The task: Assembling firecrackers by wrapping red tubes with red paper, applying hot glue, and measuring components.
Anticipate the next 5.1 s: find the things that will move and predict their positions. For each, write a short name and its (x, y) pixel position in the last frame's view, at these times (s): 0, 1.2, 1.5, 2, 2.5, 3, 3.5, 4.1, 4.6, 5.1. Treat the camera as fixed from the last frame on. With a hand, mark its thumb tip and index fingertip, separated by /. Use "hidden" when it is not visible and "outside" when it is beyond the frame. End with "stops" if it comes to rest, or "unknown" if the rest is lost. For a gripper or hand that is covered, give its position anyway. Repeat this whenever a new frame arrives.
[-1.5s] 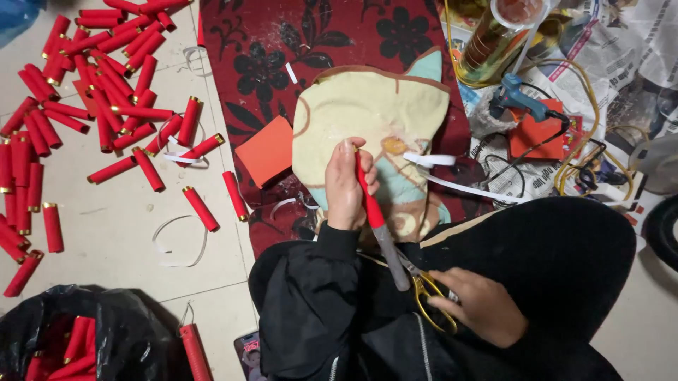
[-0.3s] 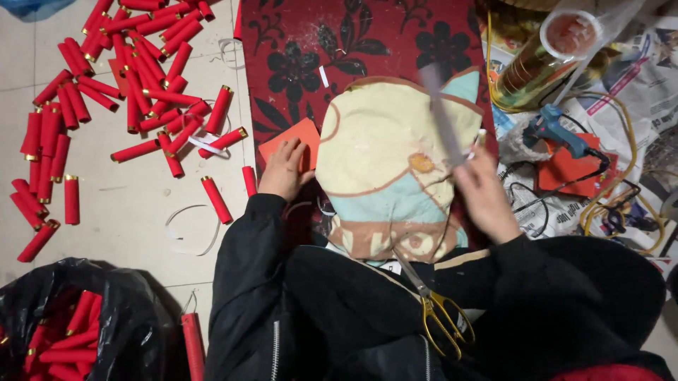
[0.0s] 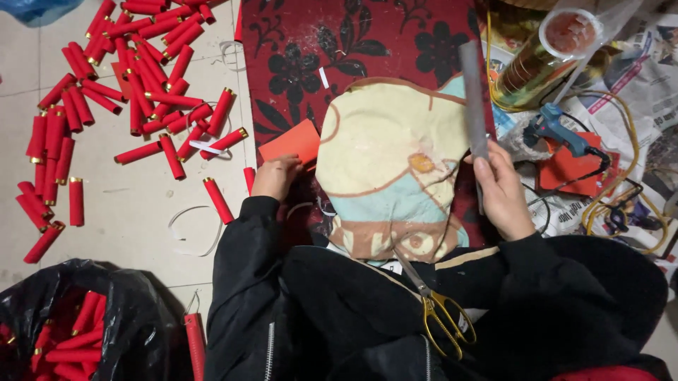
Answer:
gray rolling rod: (476, 125) (418, 149) (418, 152) (423, 152) (419, 154) (415, 147) (415, 146) (414, 144) (414, 143) (409, 142)
blue hot glue gun: (557, 129) (557, 129) (557, 129) (557, 129) (557, 129) (557, 129) (553, 111) (562, 86) (388, 131) (422, 128)
red paper wrapper: (290, 144) (388, 139) (386, 144) (394, 152) (387, 153) (383, 148) (383, 147) (381, 147) (368, 148) (377, 145)
left hand: (302, 167)/(300, 163) (381, 149)/(388, 138) (380, 154)/(386, 148) (377, 165)/(382, 152) (367, 168)/(364, 156) (387, 174)/(387, 147) (394, 173)/(385, 147) (397, 176)/(385, 146) (390, 175)/(382, 146) (387, 174)/(383, 145)
right hand: (480, 159)/(468, 157) (440, 145)/(446, 148) (437, 151)/(444, 147) (405, 163)/(403, 151) (403, 163)/(407, 151) (401, 156)/(407, 146) (544, 116)/(578, 104) (564, 109)/(586, 101) (395, 144)/(399, 129) (429, 142)/(437, 125)

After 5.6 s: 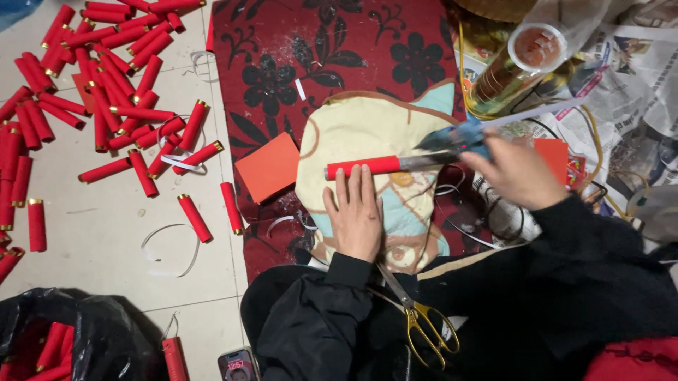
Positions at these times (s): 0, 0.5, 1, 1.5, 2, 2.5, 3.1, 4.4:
gray rolling rod: (392, 164) (395, 160) (393, 156) (443, 182) (384, 200) (380, 215) (393, 139) (358, 211)
blue hot glue gun: (458, 139) (527, 128) (529, 139) stops
red paper wrapper: (362, 167) (364, 164) (364, 159) (416, 171) (368, 168) (372, 177) (370, 114) (348, 178)
left hand: (379, 195)/(365, 166) (374, 182)/(365, 154) (367, 175)/(364, 150) (354, 180)/(331, 129) (367, 168)/(367, 155) (364, 168)/(377, 166) (375, 188)/(358, 160) (347, 171)/(357, 164)
right hand: (465, 158)/(472, 153) (526, 136)/(560, 118) (381, 163)/(380, 156) (437, 185)/(435, 172) (383, 195)/(382, 178) (441, 193)/(428, 187) (381, 138)/(380, 116) (476, 200)/(473, 198)

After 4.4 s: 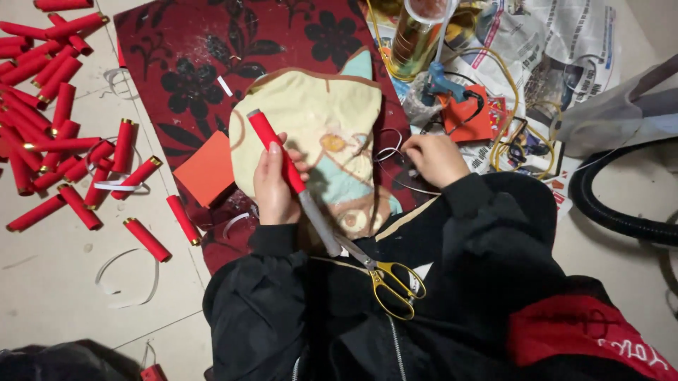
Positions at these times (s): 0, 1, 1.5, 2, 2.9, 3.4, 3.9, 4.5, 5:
gray rolling rod: (296, 183) (305, 177) (298, 178) (297, 176) (294, 172) (292, 180) (285, 174) (290, 183) (265, 198)
red paper wrapper: (278, 152) (294, 138) (297, 153) (289, 150) (290, 147) (285, 161) (278, 150) (286, 156) (261, 182)
gold tape strip with white backing: (394, 148) (350, 140) (374, 178) (370, 174) (371, 173) (362, 176) (382, 172) (324, 139) (336, 143)
left hand: (273, 145)/(284, 138) (298, 143)/(306, 130) (306, 163)/(301, 140) (298, 160)/(299, 137) (302, 157)/(295, 140) (321, 162)/(295, 135) (280, 151)/(282, 128) (287, 154)/(284, 121) (242, 151)/(259, 126)
right hand: (407, 150)/(405, 149) (360, 163)/(353, 149) (332, 169)/(327, 160) (322, 158)/(315, 149) (330, 147)/(315, 144) (321, 160)/(312, 154) (333, 155)/(331, 149) (294, 144)/(297, 140) (298, 156)/(300, 153)

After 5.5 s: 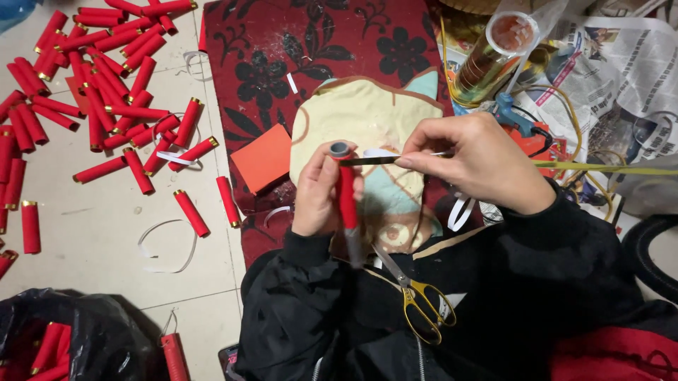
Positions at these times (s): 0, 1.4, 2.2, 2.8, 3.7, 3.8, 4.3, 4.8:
gray rolling rod: (347, 206) (366, 213) (366, 221) (367, 222) (368, 224) (370, 224) (368, 221) (384, 252)
gold-handled scissors: (412, 290) (412, 290) (412, 290) (438, 297) (415, 202) (427, 232) (412, 283) (412, 283)
red paper wrapper: (346, 190) (357, 190) (360, 188) (357, 192) (362, 193) (362, 192) (346, 192) (219, 160)
gold tape strip with white backing: (408, 159) (426, 144) (413, 152) (429, 176) (415, 240) stops
left hand: (333, 157)/(352, 150) (333, 153)/(353, 146) (356, 149)/(365, 150) (353, 149)/(358, 157) (346, 153)/(364, 151) (346, 151)/(363, 146) (347, 153)/(344, 153) (204, 136)/(218, 160)
right hand: (399, 162)/(409, 165) (440, 144)/(449, 146) (416, 135)/(428, 119) (438, 321)/(431, 285) (412, 221)/(410, 201) (422, 250)/(424, 227) (405, 284)/(403, 253) (429, 289)/(413, 241)

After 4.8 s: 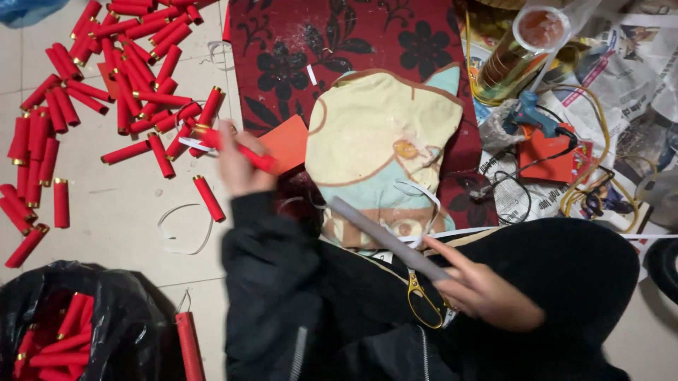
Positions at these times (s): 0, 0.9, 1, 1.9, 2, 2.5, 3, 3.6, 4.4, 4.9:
gray rolling rod: (394, 246) (464, 201) (463, 200) (406, 153) (405, 153) (407, 144) (410, 148) (409, 143) (407, 136) (404, 135)
blue hot glue gun: (534, 114) (534, 114) (534, 114) (534, 114) (534, 114) (534, 114) (534, 114) (534, 114) (527, 106) (508, 87)
red paper wrapper: (237, 148) (184, 143) stops
red paper wrapper: hidden (278, 141) (278, 142) (377, 141) (376, 141) (378, 138) (381, 147) (380, 144) (375, 139) (374, 138)
left hand: (224, 123)/(237, 147) (282, 167)/(282, 166) (273, 156)/(275, 157) (381, 162)/(373, 166) (379, 152)/(373, 156) (373, 147)/(376, 140) (364, 168)/(364, 152) (363, 160)/(360, 149) (391, 166)/(380, 137) (390, 168)/(379, 139)
right hand: (437, 284)/(424, 236) (487, 240)/(462, 227) (486, 239)/(463, 226) (437, 159)/(428, 143) (434, 158)/(424, 147) (417, 143)/(419, 136) (398, 159)/(397, 145) (398, 151)/(400, 142) (516, 110)/(555, 121) (506, 113)/(517, 108)

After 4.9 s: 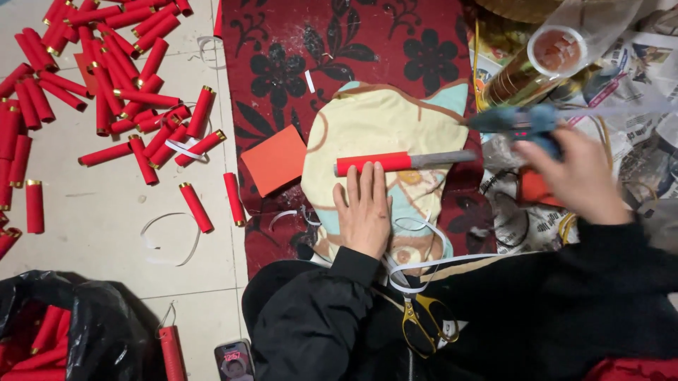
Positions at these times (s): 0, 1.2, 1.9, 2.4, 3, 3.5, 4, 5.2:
gray rolling rod: (406, 162) (403, 158) (407, 157) (406, 152) (426, 174) (455, 189) (390, 195) (410, 169)
blue hot glue gun: (521, 122) (442, 144) (546, 129) (546, 145) stops
red paper wrapper: (373, 163) (372, 160) (376, 160) (374, 155) (395, 162) (434, 168) (369, 162) (385, 143)
cream cartoon-print cloth: (381, 175) (381, 175) (381, 175) (381, 175) (385, 179) (384, 183) (386, 192) (386, 184)
left hand: (388, 195)/(378, 165) (389, 200)/(376, 164) (392, 185)/(377, 153) (385, 177)/(377, 146) (369, 176)/(346, 133) (357, 161)/(343, 133) (364, 154)/(371, 141) (366, 172)/(352, 145)
right hand: (517, 149)/(528, 142) (448, 158)/(467, 149) (537, 146)/(571, 139) (392, 160)/(389, 151) (416, 177)/(412, 165) (458, 192)/(454, 173) (413, 181)/(400, 173) (406, 175)/(402, 156)

